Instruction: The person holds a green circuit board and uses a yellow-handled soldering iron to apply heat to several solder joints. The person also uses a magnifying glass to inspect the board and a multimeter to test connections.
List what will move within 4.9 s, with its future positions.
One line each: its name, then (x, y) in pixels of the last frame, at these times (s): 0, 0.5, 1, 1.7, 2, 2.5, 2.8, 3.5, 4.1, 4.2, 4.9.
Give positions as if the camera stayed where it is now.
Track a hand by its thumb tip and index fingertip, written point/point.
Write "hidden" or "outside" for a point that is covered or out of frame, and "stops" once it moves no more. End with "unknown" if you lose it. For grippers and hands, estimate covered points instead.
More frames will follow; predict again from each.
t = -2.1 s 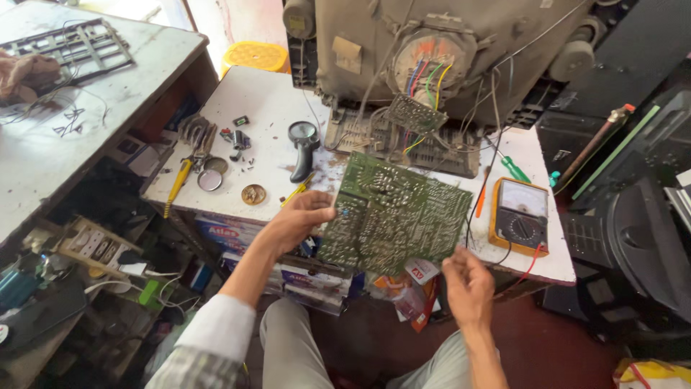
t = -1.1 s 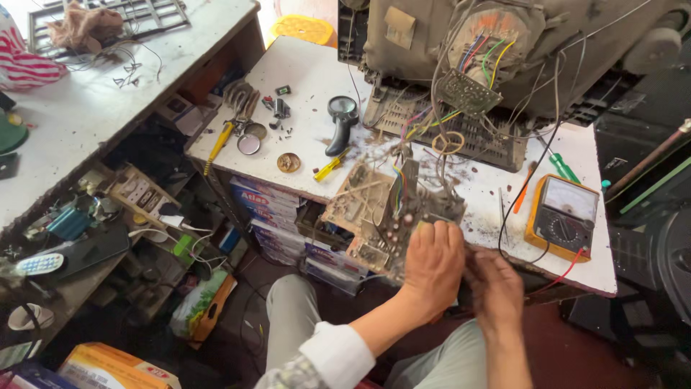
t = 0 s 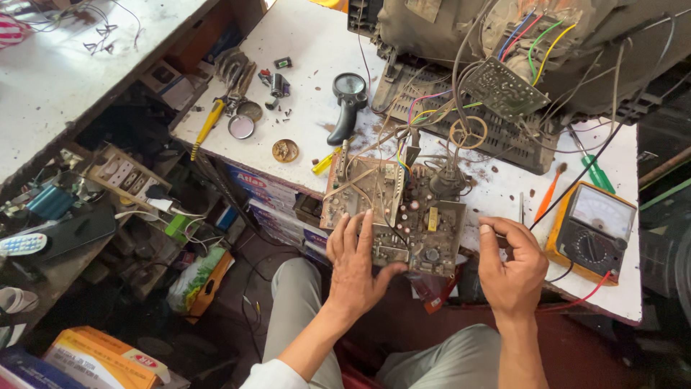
large green circuit board: (394, 216) (392, 213) (393, 214) (395, 217) (394, 215) (394, 215) (394, 215) (402, 213) (397, 206) (396, 204) (389, 201)
small yellow screwdriver: (327, 161) (327, 161) (327, 161) (327, 161) (327, 161) (325, 160) (318, 149) (504, 239) (463, 227) (456, 224) (442, 211)
left hand: (403, 266)/(366, 212) (399, 269)/(365, 218) (392, 274)/(366, 223) (395, 271)/(366, 218) (347, 241)/(337, 219) (319, 174)/(314, 164) (306, 169)/(298, 157) (404, 263)/(385, 198) (395, 265)/(388, 213) stops
right hand: (486, 227)/(486, 219) (550, 234)/(550, 229) (520, 230)/(536, 229) (524, 227)/(535, 230) (546, 229)/(553, 231) (550, 242)/(555, 247) (500, 239)/(509, 244) (497, 239)/(495, 222) (453, 222)/(464, 215) (447, 218)/(456, 210) (435, 208)/(442, 200)

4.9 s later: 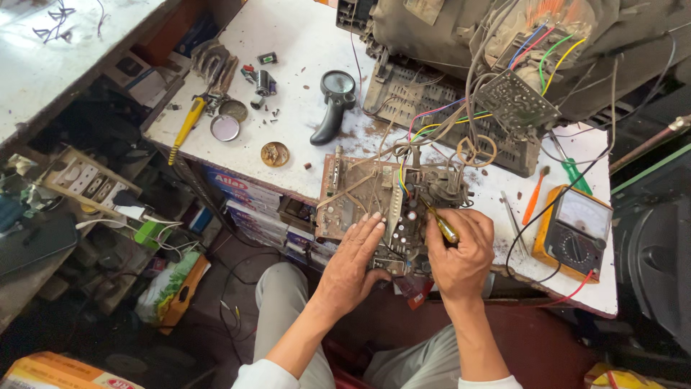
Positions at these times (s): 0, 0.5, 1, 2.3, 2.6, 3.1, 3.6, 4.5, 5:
large green circuit board: (383, 212) (383, 210) (382, 209) (383, 209) (383, 209) (384, 209) (389, 219) (394, 222) (457, 252)
small yellow screwdriver: (441, 224) (446, 222) (446, 220) (445, 224) (443, 225) (442, 223) (497, 238) (562, 355) (516, 339)
right hand: (433, 220)/(440, 212) (438, 217)/(445, 212) (437, 216)/(445, 210) (436, 218)/(445, 213) (434, 218)/(443, 215) (433, 218)/(440, 213) (494, 236)/(499, 232) (572, 346)/(561, 351) (531, 321)/(520, 315)

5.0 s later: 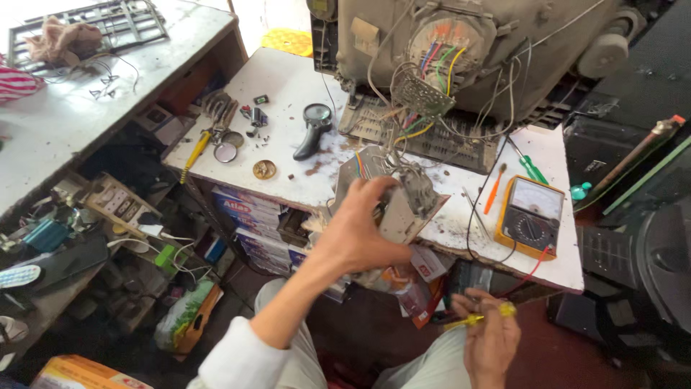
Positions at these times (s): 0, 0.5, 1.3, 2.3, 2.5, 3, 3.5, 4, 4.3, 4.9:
large green circuit board: (378, 214) (361, 194) (395, 196) (391, 192) stops
small yellow screwdriver: (477, 318) (424, 265) (456, 252) (310, 226) (276, 192) (255, 173) (273, 171) (371, 209) (423, 214) (410, 206)
left hand: (402, 249)/(390, 182) (300, 174)/(324, 156) (326, 185)/(332, 175) (259, 178)/(235, 162) (260, 179)/(243, 167) (255, 180)/(238, 164) (254, 179)/(238, 165) (266, 180)/(246, 163) stops
right hand: (490, 300)/(481, 296) (418, 253)/(412, 252) (444, 246)/(443, 247) (306, 228)/(310, 217) (271, 192)/(278, 184) (250, 170)/(257, 170) (277, 165)/(278, 174) (385, 209)/(381, 216) (427, 220)/(429, 212) (413, 211)/(416, 200)

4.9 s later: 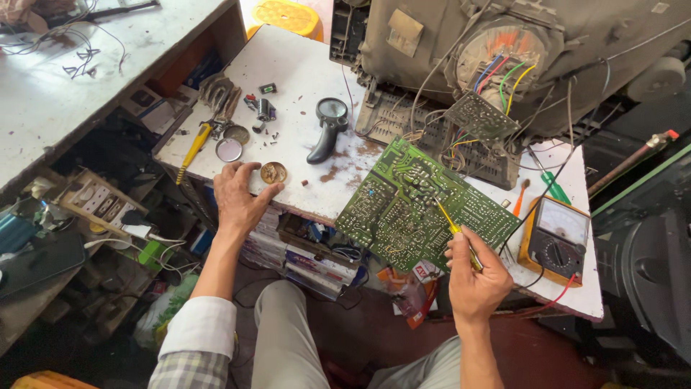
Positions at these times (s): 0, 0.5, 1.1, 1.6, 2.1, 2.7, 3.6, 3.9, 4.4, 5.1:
small yellow screwdriver: (457, 231) (444, 219) (441, 217) (439, 215) (440, 216) (447, 218) (462, 260) (461, 267) (468, 247) (454, 240)
left hand: (280, 186)/(256, 166) (280, 188)/(257, 166) (279, 188)/(256, 167) (277, 188)/(254, 166) (278, 188)/(255, 167) (278, 189)/(255, 167) (443, 250)/(448, 236) (429, 248)/(431, 250) (260, 256)/(269, 250) (252, 295)/(237, 280)
right hand: (460, 237)/(463, 225) (443, 225)/(449, 214) (439, 222)/(448, 211) (435, 222)/(445, 211) (435, 222)/(443, 211) (444, 227)/(452, 218) (479, 278)/(474, 271) (478, 284)/(474, 276) (485, 260)/(477, 260) (462, 253)/(463, 242)

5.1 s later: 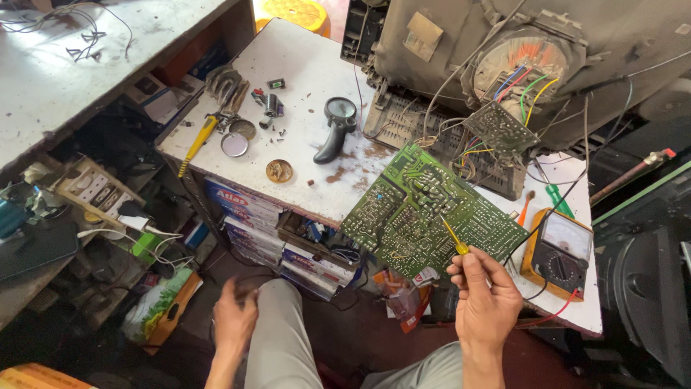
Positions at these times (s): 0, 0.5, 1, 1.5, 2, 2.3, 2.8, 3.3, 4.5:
large green circuit board: (432, 214) (432, 214) (432, 214) (432, 214) (432, 214) (432, 214) (432, 214) (432, 214) (411, 209)
small yellow screwdriver: (461, 246) (460, 237) (452, 223) (439, 232) (298, 159) (292, 149) (299, 149) stops
yellow-handled soldering iron: (206, 131) (206, 131) (206, 131) (206, 131) (200, 135) (209, 129) (290, 231) (626, 375) (584, 313)
left hand: (251, 293)/(236, 277) (254, 296)/(241, 282) (248, 302)/(237, 286) (247, 299)/(237, 284) (186, 178)/(172, 163) (194, 147)/(191, 151) (294, 294)/(279, 277) (347, 222)/(347, 214) (330, 161)/(336, 164)
right hand: (471, 261)/(471, 249) (462, 247)/(470, 238) (453, 231)/(459, 221) (437, 238)/(447, 227) (300, 177)/(298, 159) (292, 155)/(295, 145) (266, 269)/(278, 243) outside/(633, 365) (563, 297)/(573, 292)

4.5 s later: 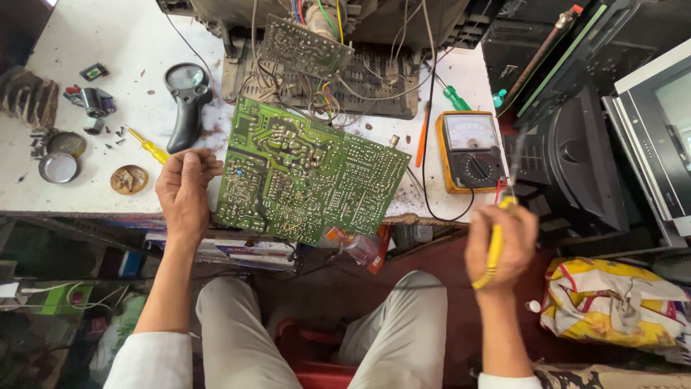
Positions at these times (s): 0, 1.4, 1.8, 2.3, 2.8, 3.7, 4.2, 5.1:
large green circuit board: (309, 174) (306, 173) (308, 176) (310, 176) (309, 176) (331, 175) stops
yellow-handled soldering iron: (501, 221) (468, 206) (483, 226) (472, 228) (508, 245) (389, 216) (383, 211) (380, 216)
left hand: (190, 155)/(203, 154) (193, 156)/(204, 158) (196, 159)/(208, 161) (198, 159)/(209, 159) (200, 157)/(215, 157) (237, 163)/(256, 154) stops
right hand: (477, 214)/(483, 206) (446, 193)/(456, 186) (481, 217)/(475, 209) (467, 216)/(460, 213) (522, 239)/(509, 248) (391, 214)/(381, 206) (383, 209)/(374, 200) (378, 217)/(373, 202)

